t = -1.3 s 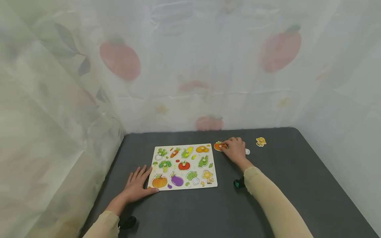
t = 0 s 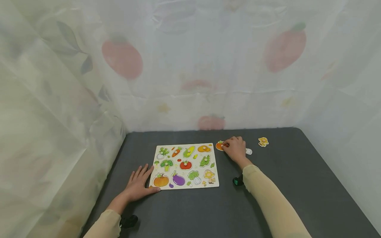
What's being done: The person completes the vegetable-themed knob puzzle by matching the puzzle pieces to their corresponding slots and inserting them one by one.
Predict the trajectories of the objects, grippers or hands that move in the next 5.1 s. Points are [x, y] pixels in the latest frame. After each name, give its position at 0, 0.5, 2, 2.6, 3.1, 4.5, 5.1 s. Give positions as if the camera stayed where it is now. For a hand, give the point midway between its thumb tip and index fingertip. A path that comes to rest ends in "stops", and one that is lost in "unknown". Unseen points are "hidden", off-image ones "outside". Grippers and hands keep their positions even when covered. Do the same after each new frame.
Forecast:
orange pumpkin puzzle piece: [221, 145] [220, 143] [164, 179] [161, 181] stops
right hand: [219, 146] [217, 144] [160, 179] [156, 180] [155, 181] [202, 146] [232, 145]

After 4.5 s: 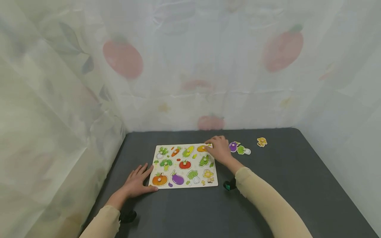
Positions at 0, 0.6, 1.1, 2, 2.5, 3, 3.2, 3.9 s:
purple eggplant puzzle piece: [233, 147] [233, 147] [233, 146] [233, 147] [230, 144] [207, 149] [199, 154] [178, 176]
right hand: [201, 146] [231, 145] [231, 146] [231, 145] [227, 144] [203, 149] [194, 155] [174, 177]

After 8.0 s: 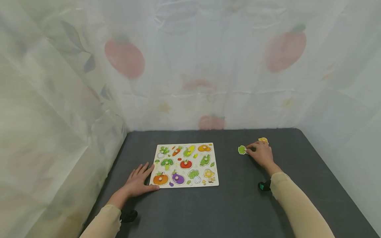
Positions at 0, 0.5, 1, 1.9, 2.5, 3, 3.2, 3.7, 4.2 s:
green and white cabbage puzzle piece: [245, 151] [245, 151] [245, 151] [244, 151] [240, 150] [219, 155] [212, 160] [201, 170] [197, 175]
right hand: [243, 150] [242, 150] [243, 150] [243, 150] [238, 150] [216, 156] [209, 161] [198, 171] [194, 175]

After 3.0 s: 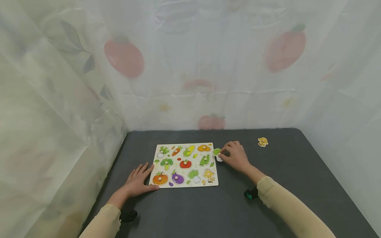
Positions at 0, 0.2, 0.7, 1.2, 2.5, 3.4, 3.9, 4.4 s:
green and white cabbage puzzle piece: [218, 155] [211, 160] [201, 170] [197, 175] [194, 177] stops
right hand: [216, 156] [208, 161] [198, 171] [194, 175] [191, 178] stops

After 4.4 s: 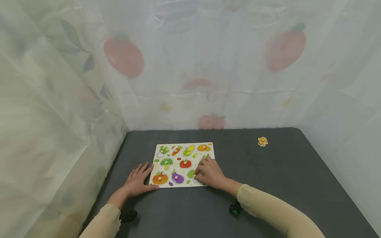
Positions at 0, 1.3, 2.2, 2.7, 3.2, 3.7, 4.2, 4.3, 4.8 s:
yellow mushroom puzzle piece: [263, 141] [263, 141] [262, 141] [262, 141] [262, 141] [262, 141] [261, 140] [259, 139] [247, 140]
right hand: [191, 178] [253, 145] [263, 141] [264, 141] [264, 141] [264, 141] [261, 139] [259, 139] [246, 140]

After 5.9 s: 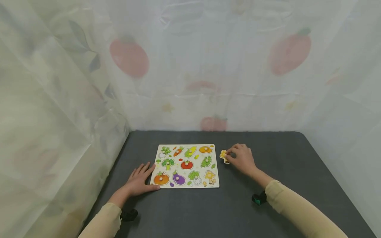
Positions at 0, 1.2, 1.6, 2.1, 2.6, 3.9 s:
yellow mushroom puzzle piece: [225, 156] [214, 172] [212, 175] [210, 177] stops
right hand: [222, 157] [211, 174] [208, 176] [206, 178] stops

